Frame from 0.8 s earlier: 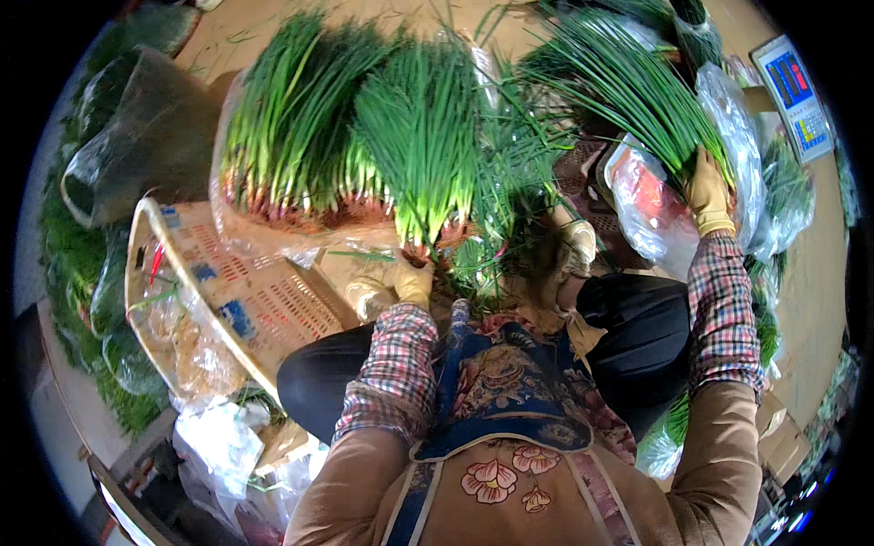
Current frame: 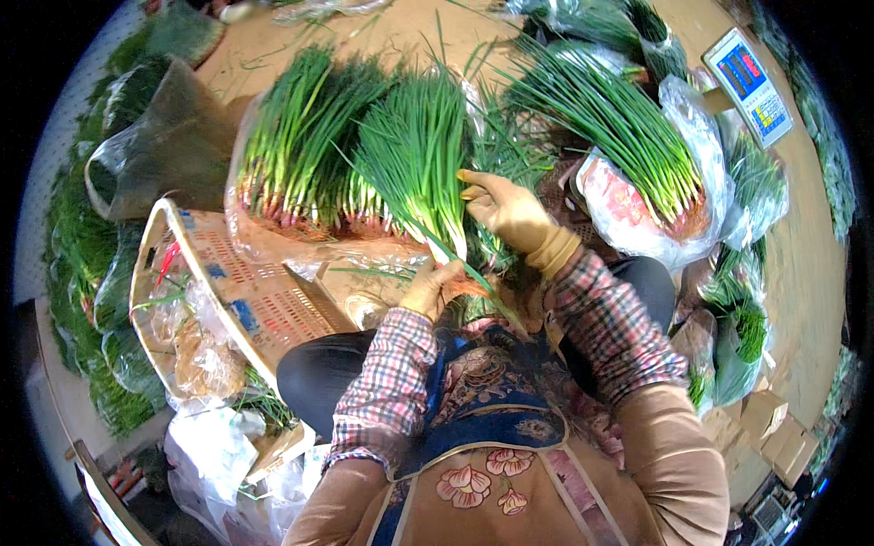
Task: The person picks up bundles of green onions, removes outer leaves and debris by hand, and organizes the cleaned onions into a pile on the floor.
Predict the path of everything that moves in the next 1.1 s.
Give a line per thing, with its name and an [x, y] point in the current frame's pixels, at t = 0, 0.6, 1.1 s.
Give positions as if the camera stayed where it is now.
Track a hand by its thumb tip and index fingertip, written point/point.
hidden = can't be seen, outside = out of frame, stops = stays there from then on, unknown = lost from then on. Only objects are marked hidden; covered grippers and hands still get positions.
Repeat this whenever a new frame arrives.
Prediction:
bunch of leafy green onions: [426, 171] [397, 200] [407, 216]
single green onion leaf: hidden [357, 365] [391, 346]
left hand: [459, 261]/[461, 247] [428, 300]/[421, 277] [432, 318]/[434, 309]
right hand: [469, 207]/[464, 173] [419, 369]/[416, 356] [481, 348]/[467, 338]

